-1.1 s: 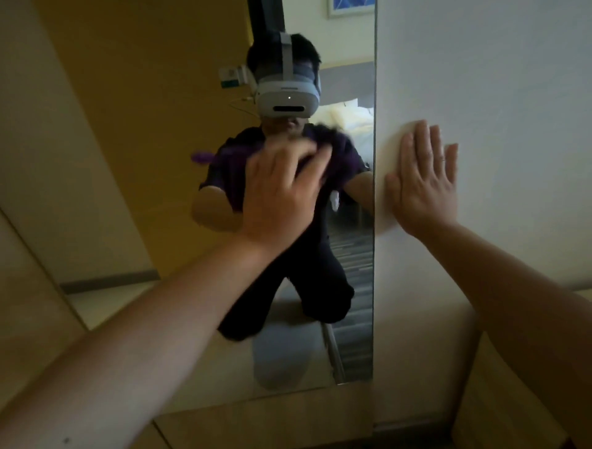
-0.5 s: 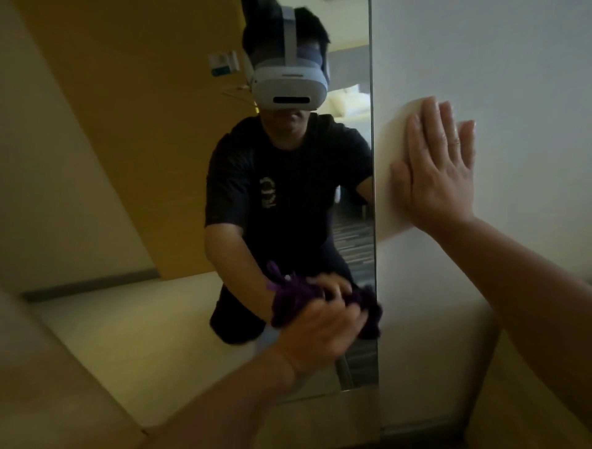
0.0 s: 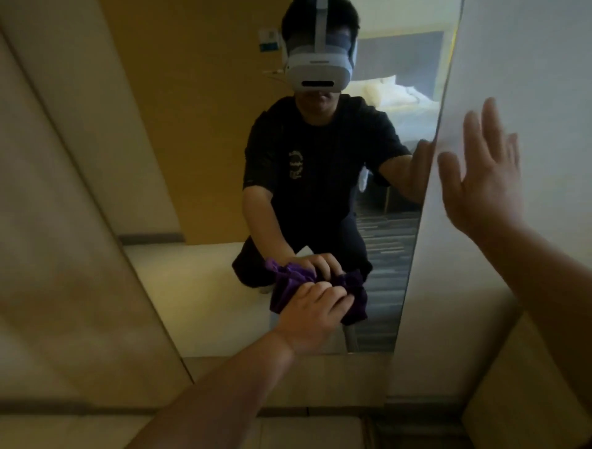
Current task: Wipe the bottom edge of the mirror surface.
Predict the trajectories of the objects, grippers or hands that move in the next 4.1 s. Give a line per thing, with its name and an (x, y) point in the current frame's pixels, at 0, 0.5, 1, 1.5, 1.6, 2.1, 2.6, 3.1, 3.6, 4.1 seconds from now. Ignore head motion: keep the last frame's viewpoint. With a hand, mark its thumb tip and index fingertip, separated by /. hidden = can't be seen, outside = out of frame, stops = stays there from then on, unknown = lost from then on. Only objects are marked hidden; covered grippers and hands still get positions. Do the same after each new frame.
purple cloth: (319, 298) (137, 312) (171, 256) (212, 375) (210, 380) (221, 254) (250, 367) (264, 230) (292, 285) (288, 370)
left hand: (337, 306)/(350, 292) (163, 311)/(167, 294) (194, 253)/(195, 243) (227, 377)/(239, 369) (223, 385)/(235, 372) (243, 249)/(247, 242) (265, 372)/(278, 365) (287, 229)/(292, 219) (311, 287)/(318, 278) (307, 380)/(316, 372)
right hand: (450, 149)/(473, 111) (254, 274)/(258, 239) (262, 255)/(258, 226) (262, 257)/(261, 228) (263, 257)/(261, 229) (323, 258)/(314, 233) (324, 255)/(318, 230) (357, 253)/(352, 229) (359, 250)/(356, 225) (356, 253)/(357, 225)

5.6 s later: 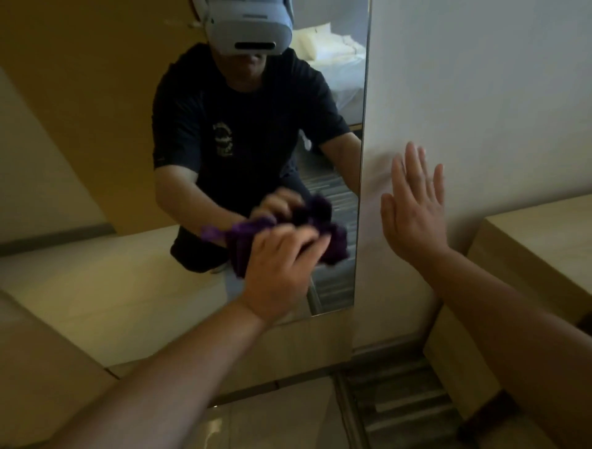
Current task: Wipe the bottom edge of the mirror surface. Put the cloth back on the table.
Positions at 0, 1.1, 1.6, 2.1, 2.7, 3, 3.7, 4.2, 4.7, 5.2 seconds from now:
purple cloth: (287, 246) (321, 327) (284, 329) (26, 134) hidden hidden hidden hidden outside outside
left hand: (311, 243)/(323, 230) (342, 342)/(352, 330) (303, 308)/(312, 310) (164, 51)/(203, 59) unknown
right hand: (388, 189)/(399, 152) (390, 177)/(400, 142) (382, 189)/(395, 143) unknown

